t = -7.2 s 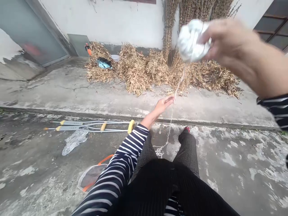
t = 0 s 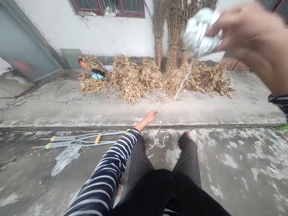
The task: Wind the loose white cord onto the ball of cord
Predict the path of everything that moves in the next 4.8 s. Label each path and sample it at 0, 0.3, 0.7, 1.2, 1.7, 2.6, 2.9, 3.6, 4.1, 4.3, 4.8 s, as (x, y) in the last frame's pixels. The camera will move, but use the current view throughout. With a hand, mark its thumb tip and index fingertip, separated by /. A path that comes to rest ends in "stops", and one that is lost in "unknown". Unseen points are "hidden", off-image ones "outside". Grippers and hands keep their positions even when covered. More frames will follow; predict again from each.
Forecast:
ball of white cord: (202, 32) (175, 78) (172, 83) (177, 80) (190, 41) (179, 75) (176, 82) (167, 89) (164, 91) (167, 94) (170, 92)
left hand: (162, 112)/(162, 113) (171, 89)/(173, 87) (174, 94)/(176, 97) (169, 117)/(170, 120) (161, 128)/(162, 127) (170, 117)/(169, 119) (170, 119)/(169, 122) (166, 106)/(163, 98) (168, 101)/(168, 101) (169, 103)/(169, 103) (171, 118)/(171, 122)
right hand: (200, 35)/(200, 36) (176, 80)/(177, 76) (173, 83)/(175, 80) (178, 81)/(182, 77) (193, 43)/(193, 35) (177, 82)/(182, 70) (175, 89)/(178, 79) (165, 95)/(168, 81) (164, 94)/(162, 85) (166, 96)/(165, 86) (170, 98)/(170, 88)

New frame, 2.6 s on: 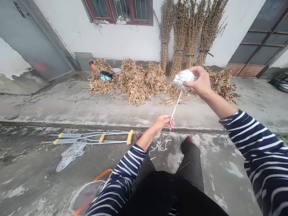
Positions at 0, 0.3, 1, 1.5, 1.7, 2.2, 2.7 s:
ball of white cord: (184, 79) (181, 85) (173, 91) (170, 93) (172, 96) (175, 94) (176, 115)
left hand: (175, 118)/(173, 121) (175, 120)/(174, 123) (171, 108)/(168, 100) (173, 103)/(173, 103) (174, 105)/(174, 105) (176, 120)/(175, 123) (168, 107)/(169, 112)
right hand: (183, 85)/(188, 74) (180, 92)/(184, 82) (172, 96)/(174, 84) (170, 96)/(168, 87) (172, 98)/(171, 89) (175, 100)/(175, 90) (174, 120)/(171, 112)

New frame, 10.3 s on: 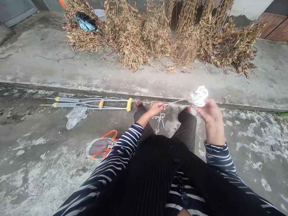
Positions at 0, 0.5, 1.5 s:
ball of white cord: (198, 97) (263, 103) (204, 87)
left hand: (163, 107)/(165, 109) (158, 101)/(161, 102) (173, 114)/(170, 118)
right hand: (201, 99)/(199, 91) (267, 108)/(271, 99) (200, 91)/(207, 83)

